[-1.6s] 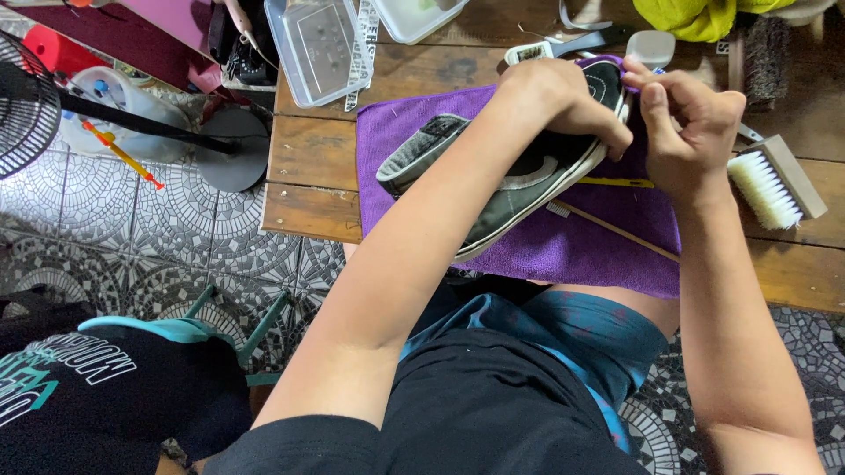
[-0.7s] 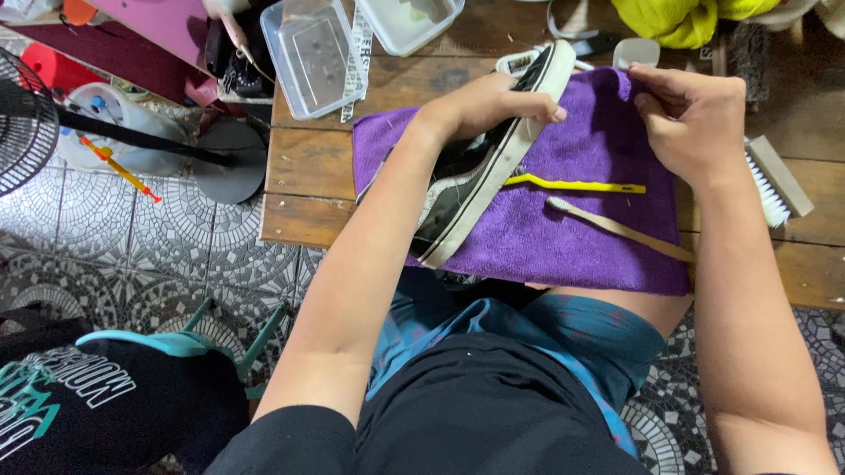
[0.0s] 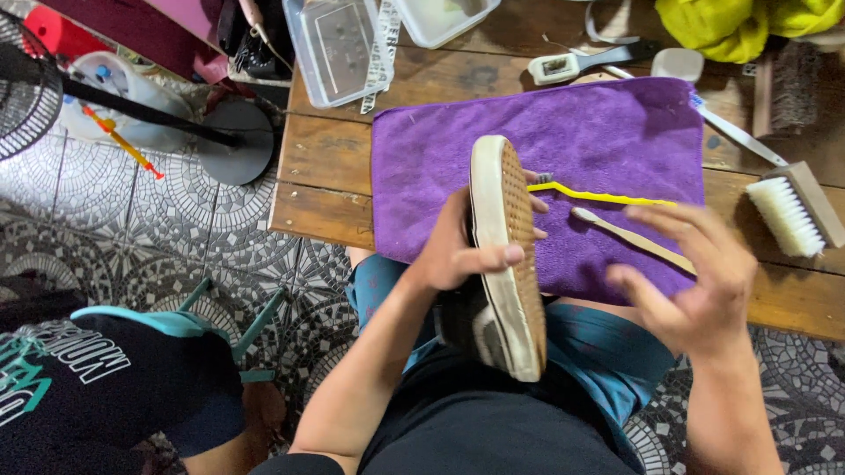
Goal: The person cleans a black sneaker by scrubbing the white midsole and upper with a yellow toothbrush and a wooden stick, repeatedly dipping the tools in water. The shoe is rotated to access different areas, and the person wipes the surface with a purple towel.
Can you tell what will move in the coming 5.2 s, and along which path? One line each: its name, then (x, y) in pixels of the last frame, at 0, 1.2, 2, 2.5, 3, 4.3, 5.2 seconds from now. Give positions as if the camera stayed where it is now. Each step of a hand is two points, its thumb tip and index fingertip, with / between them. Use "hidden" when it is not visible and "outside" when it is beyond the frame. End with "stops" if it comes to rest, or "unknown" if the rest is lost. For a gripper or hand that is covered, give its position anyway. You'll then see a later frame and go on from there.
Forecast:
black high-top sneaker: (499, 261) (549, 189) (550, 230) (570, 202) (615, 226) (479, 168) (475, 145)
purple towel: (548, 178) (512, 220) (524, 224) (524, 214) (541, 197) stops
left hand: (518, 254)/(528, 185) (421, 201)/(370, 133) (393, 140)/(397, 173) (391, 155)/(378, 158) (336, 224)/(376, 151) (438, 278)/(446, 219) (473, 110)/(444, 65)
right hand: (606, 264)/(632, 217) (551, 187)/(531, 146) (513, 240)/(505, 201) (575, 215)/(554, 173) (654, 256)/(669, 254) (531, 97)/(519, 116) (569, 146)/(566, 90)

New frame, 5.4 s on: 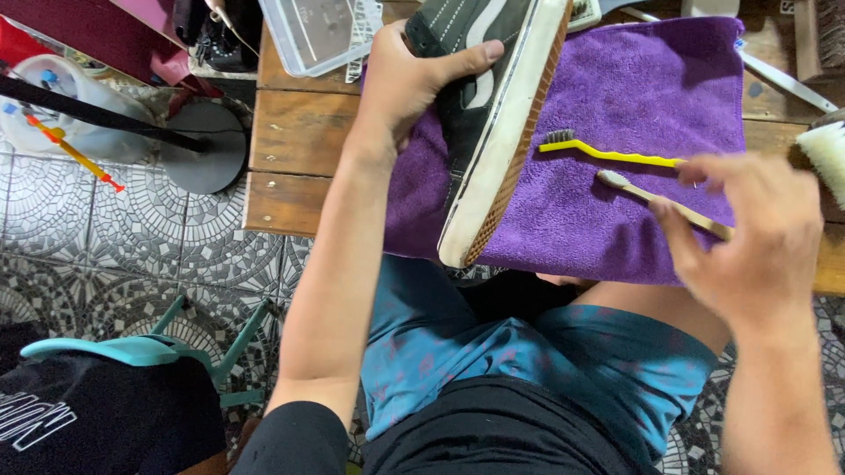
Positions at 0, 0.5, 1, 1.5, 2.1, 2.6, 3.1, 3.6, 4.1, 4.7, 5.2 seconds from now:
black high-top sneaker: (499, 106) (496, 102) (507, 108) (517, 97) (512, 66) (515, 71) (515, 74) (516, 71) (516, 72) (507, 72) (509, 74)
wooden toothbrush: (665, 203) (661, 202) (662, 201) (662, 201) (671, 198) outside outside outside outside outside outside
left hand: (499, 54)/(475, 36) (494, 52)/(483, 49) (502, 57)/(499, 63) (531, 40)/(541, 19) (515, 13)/outside (520, 25)/(527, 2) (516, 23)/outside (518, 23)/outside (517, 23)/outside (510, 28)/outside (510, 28)/outside
right hand: (655, 195)/(686, 179) (661, 206)/(669, 206) (661, 201)/(677, 201) (663, 200)/(678, 202) (670, 198)/(690, 196) (764, 14)/outside outside outside outside outside outside

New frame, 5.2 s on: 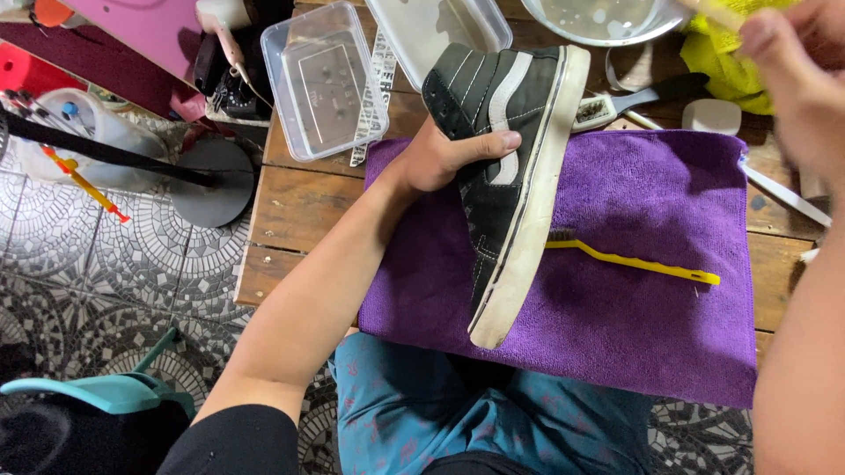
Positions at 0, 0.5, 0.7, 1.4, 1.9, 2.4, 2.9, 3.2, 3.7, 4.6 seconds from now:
wooden toothbrush: (723, 16) (598, 206) (604, 171) (599, 187) (616, 150) (601, 167) (593, 189) (591, 195) (589, 195) (576, 240)
left hand: (515, 138)/(526, 108) (522, 136)/(529, 110) (522, 137)/(530, 106) (522, 139)/(525, 119) (521, 138)/(529, 111) (522, 140)/(522, 130) (522, 138)/(526, 120) (521, 139)/(527, 118) (522, 140)/(521, 130) (523, 140)/(524, 122)
right hand: (749, 22)/(762, 60) (588, 203)/(614, 179) (593, 170)/(630, 164) (589, 197)/(639, 186) (595, 155)/(644, 155) (598, 154)/(643, 155) (585, 182)/(634, 169) (581, 175)/(632, 170) (587, 192)/(638, 176) (572, 232)/(618, 208)

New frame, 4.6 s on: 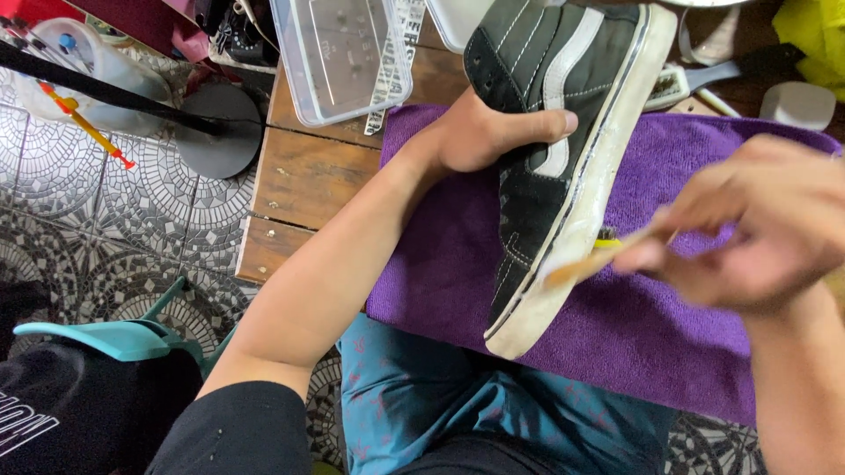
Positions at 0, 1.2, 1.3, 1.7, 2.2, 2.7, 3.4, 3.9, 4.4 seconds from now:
wooden toothbrush: (621, 248) (597, 301) (600, 291) (643, 208) (629, 221) (581, 307) (612, 257) (575, 283) (608, 273)
left hand: (572, 125)/(575, 100) (569, 121)/(562, 111) (569, 120)/(561, 111) (567, 121)/(574, 93) (572, 124)/(566, 110) (574, 124)/(568, 110) (573, 124)/(568, 112) (574, 125)/(570, 111) (572, 123)/(561, 115)
right hand: (618, 240)/(677, 216) (592, 297)/(650, 262) (596, 292)/(657, 261) (626, 228)/(687, 214) (628, 214)/(688, 209) (592, 293)/(621, 277) (585, 281)/(654, 249) (586, 259)/(654, 264) (605, 266)/(663, 230)

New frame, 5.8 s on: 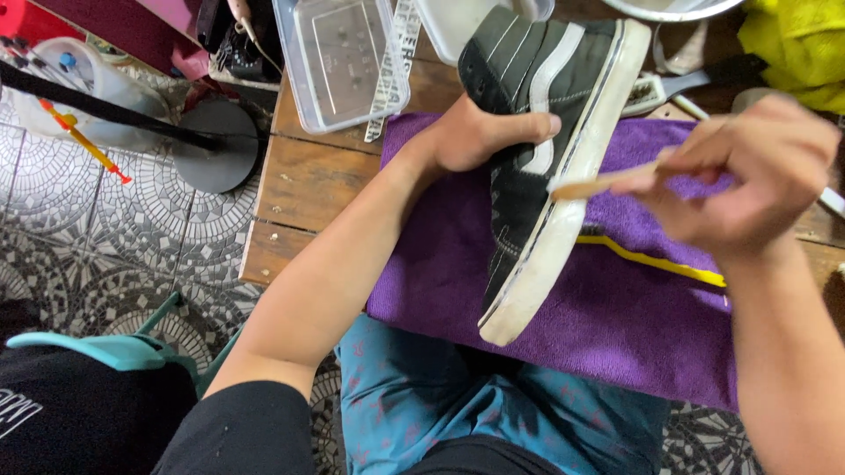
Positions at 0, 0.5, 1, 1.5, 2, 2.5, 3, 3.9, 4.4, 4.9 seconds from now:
wooden toothbrush: (627, 178) (636, 153) (656, 113) (646, 133) (620, 176) (615, 178) (643, 130) (651, 145) (639, 173) (629, 183)
right hand: (615, 168)/(677, 158) (629, 146)/(680, 150) (635, 130)/(692, 140) (631, 133)/(688, 141) (612, 150)/(672, 161) (609, 160)/(667, 166) (618, 130)/(687, 153) (634, 142)/(683, 160) (637, 150)/(685, 157) (624, 172)/(678, 166)

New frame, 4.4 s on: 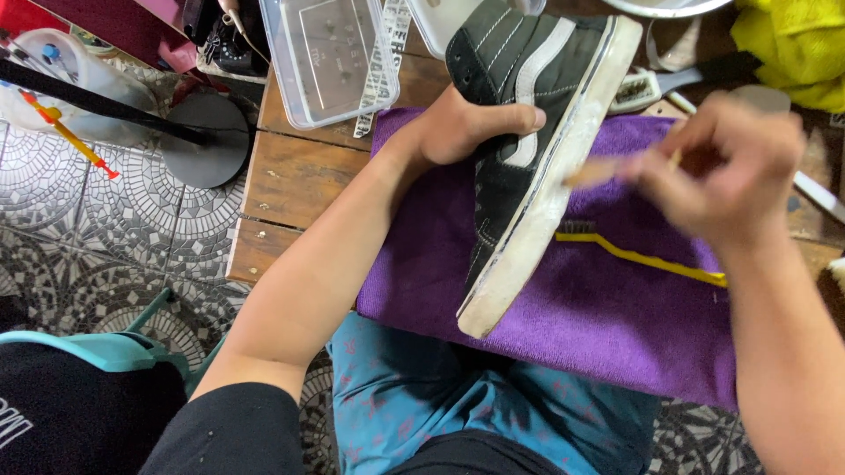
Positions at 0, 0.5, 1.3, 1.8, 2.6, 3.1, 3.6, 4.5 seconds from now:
wooden toothbrush: (631, 166) (621, 176) (613, 191) (548, 307) (581, 245) (590, 243) (601, 201) (613, 159)
right hand: (629, 143)/(678, 149) (615, 166)/(671, 159) (600, 204)/(657, 202) (555, 302)/(594, 285) (581, 226)/(629, 228) (579, 249)/(630, 227) (594, 203)/(647, 188) (613, 130)/(675, 142)

